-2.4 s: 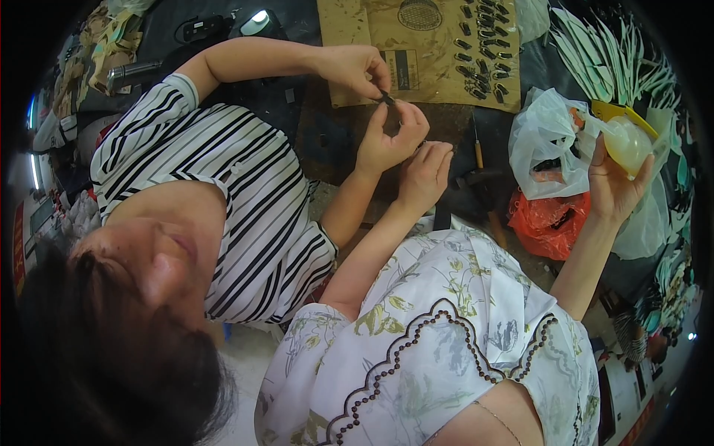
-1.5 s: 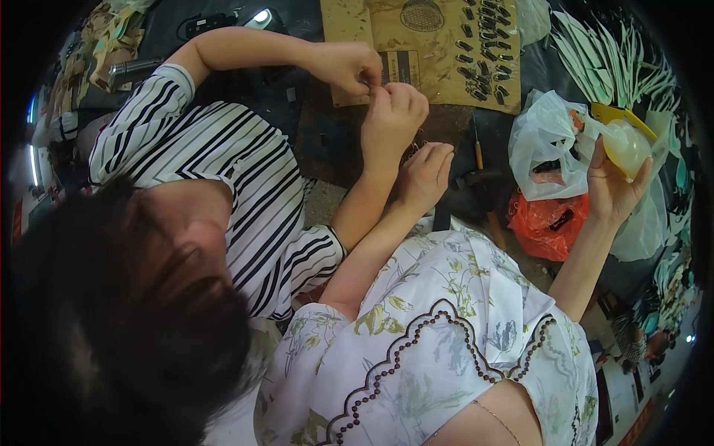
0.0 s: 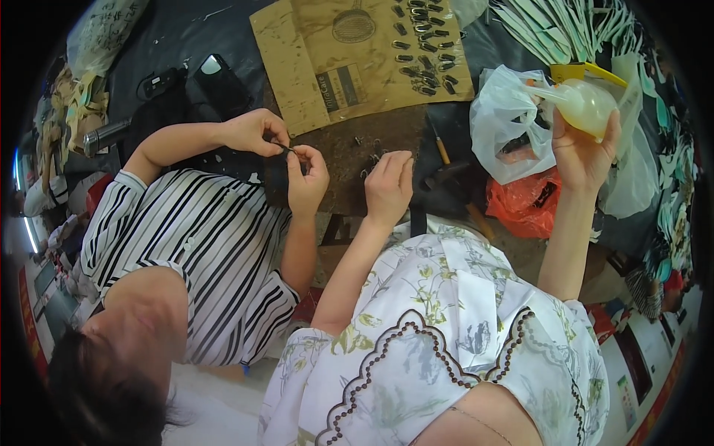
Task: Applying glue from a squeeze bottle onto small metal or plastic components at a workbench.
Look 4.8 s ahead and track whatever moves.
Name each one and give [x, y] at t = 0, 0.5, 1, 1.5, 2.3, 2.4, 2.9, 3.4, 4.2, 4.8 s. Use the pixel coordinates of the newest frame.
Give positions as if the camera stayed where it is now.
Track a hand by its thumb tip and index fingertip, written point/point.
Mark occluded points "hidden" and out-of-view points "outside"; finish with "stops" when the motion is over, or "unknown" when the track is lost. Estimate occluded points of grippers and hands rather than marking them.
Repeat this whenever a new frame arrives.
squeeze bottle of yellow glue: [583, 106] [571, 95] [560, 99] [556, 94] [550, 99] [550, 99] [558, 91] [557, 94] [558, 96] [561, 100]
small metal buckle with dark tab: hidden [398, 128] [396, 135] [412, 158] [371, 133] [359, 122] [355, 102] [353, 105] [348, 110] [324, 114]
left hand: [409, 161]/[409, 156] [391, 131]/[391, 126] [386, 136]/[387, 131] [399, 154]/[394, 151] [354, 137]/[354, 127] [343, 127]/[344, 119] [344, 109]/[344, 105] unknown
right hand: [616, 118]/[594, 92] [602, 102]/[576, 79] [592, 103]/[568, 84] [611, 102]/[586, 69] [595, 99]/[567, 72] [593, 96]/[564, 70] [596, 92]/[568, 66] [596, 94]/[570, 71] [598, 97]/[569, 75] [602, 102]/[573, 77]

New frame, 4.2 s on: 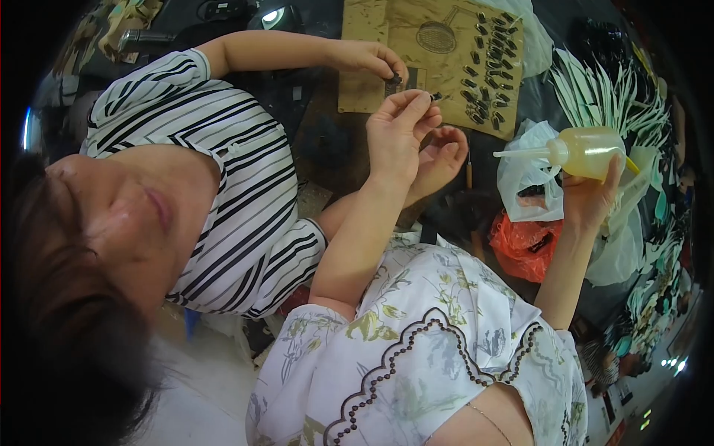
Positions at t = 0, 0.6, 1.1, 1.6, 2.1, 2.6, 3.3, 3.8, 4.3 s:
small metal buckle with dark tab: [435, 97] [417, 90] [404, 77] [403, 73] [396, 73] hidden hidden [406, 78] [404, 78]
left hand: [423, 98]/[421, 94] [403, 91]/[400, 86] [389, 81]/[393, 77] [389, 75]/[393, 69] [391, 80]/[395, 75] [392, 80]/[399, 77] [393, 89]/[397, 88] stops

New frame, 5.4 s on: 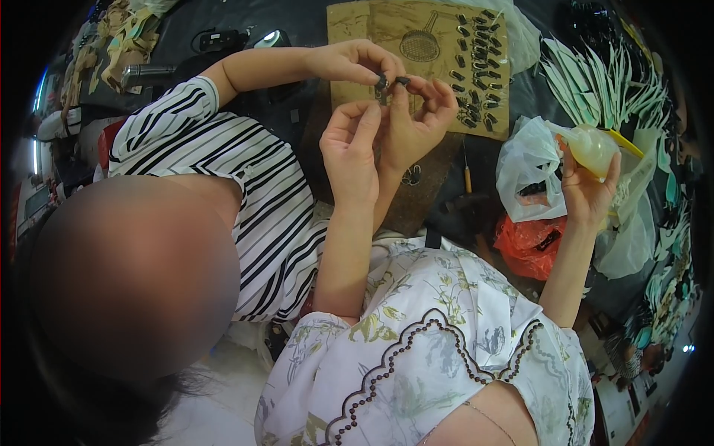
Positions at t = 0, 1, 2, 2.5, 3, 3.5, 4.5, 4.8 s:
squeeze bottle of yellow glue: [594, 149] [597, 154] [622, 117] [610, 113] [613, 124] [603, 148] [594, 118] [603, 126]
small metal buckle with dark tab: [384, 98] [422, 90] [471, 95] [478, 100] [483, 108] [468, 111] [457, 119] [461, 112]
left hand: [372, 109]/[374, 107] [408, 98]/[412, 93] [459, 93]/[459, 97] [467, 99]/[465, 102] [466, 112]/[468, 109] [449, 113]/[450, 115] [453, 119]/[454, 121] [452, 111]/[450, 115]
right hand: [616, 157]/[600, 136] [621, 163]/[603, 139] [669, 148]/[655, 112] [654, 139]/[642, 105] [653, 148]/[639, 113] [641, 162]/[623, 132] [621, 129]/[607, 113] [626, 140]/[615, 123]

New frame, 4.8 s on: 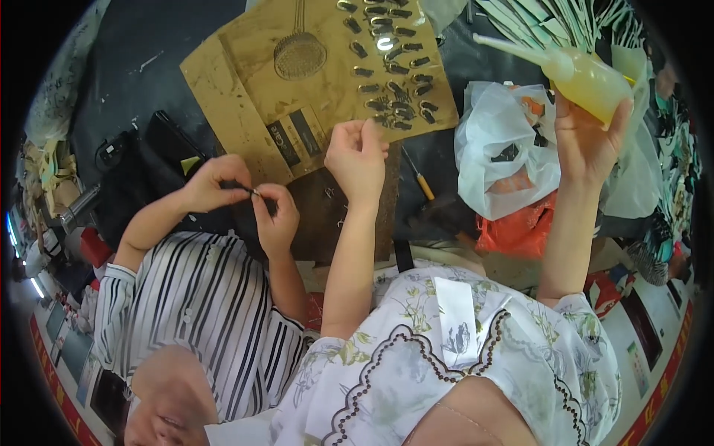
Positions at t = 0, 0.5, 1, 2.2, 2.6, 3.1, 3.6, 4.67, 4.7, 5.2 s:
squeeze bottle of yellow glue: [588, 83] [604, 101] [612, 103] [640, 138] [636, 151] [646, 152] [640, 149] [601, 145] stops
small metal buckle with dark tab: [351, 25] [351, 25] [354, 30] [528, 186] [527, 223] [515, 209] [511, 222] [355, 30] stops
left hand: [368, 123]/[368, 127] [335, 27]/[342, 18] [347, 33]/[347, 27] [488, 179]/[505, 194] [485, 203]/[504, 222] [480, 208]/[479, 185] [476, 215]/[475, 196] [342, 34]/[339, 28] [338, 30]/[337, 23] [340, 18]/[345, 10]
right hand: [627, 106]/[604, 74] [636, 121]/[615, 91] [642, 125]/[622, 95] [684, 181]/[666, 128] [681, 188]/[662, 133] [686, 196]/[672, 139] [683, 193]/[666, 129] [636, 158]/[613, 123] unknown

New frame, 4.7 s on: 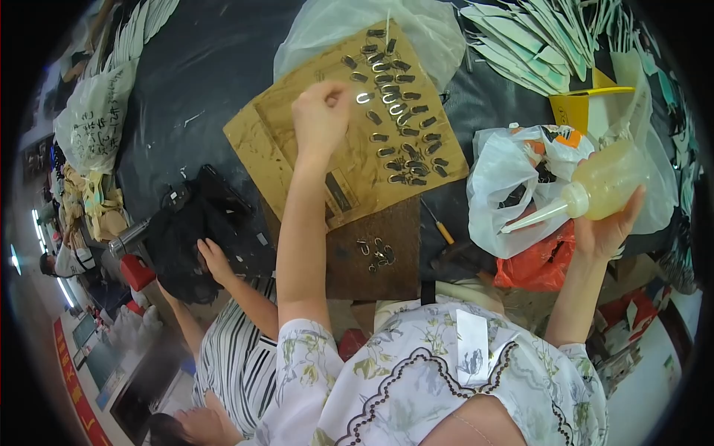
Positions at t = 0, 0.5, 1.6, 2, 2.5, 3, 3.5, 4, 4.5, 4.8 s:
squeeze bottle of yellow glue: [608, 181] [608, 179] [622, 165] [621, 170] [629, 171] [621, 172] [614, 183] [623, 181] [617, 176] [620, 169]
small metal buckle with dark tab: [358, 77] [355, 79] [426, 265] [445, 280] [446, 255] [443, 263] [331, 118] [356, 84] stops
small metal buckle with dark tab: [349, 61] [349, 61] [349, 61] [349, 61] [349, 61] [349, 61] [349, 61] [349, 61] [328, 71] [397, 192]
left hand: [348, 96]/[346, 88] [348, 85]/[351, 76] [406, 238]/[407, 251] [419, 250]/[425, 265] [423, 243]/[416, 229] [417, 251]/[415, 233] [331, 120]/[325, 113] [336, 67]/[334, 61] [326, 80]/[322, 74] [380, 188]/[380, 192]

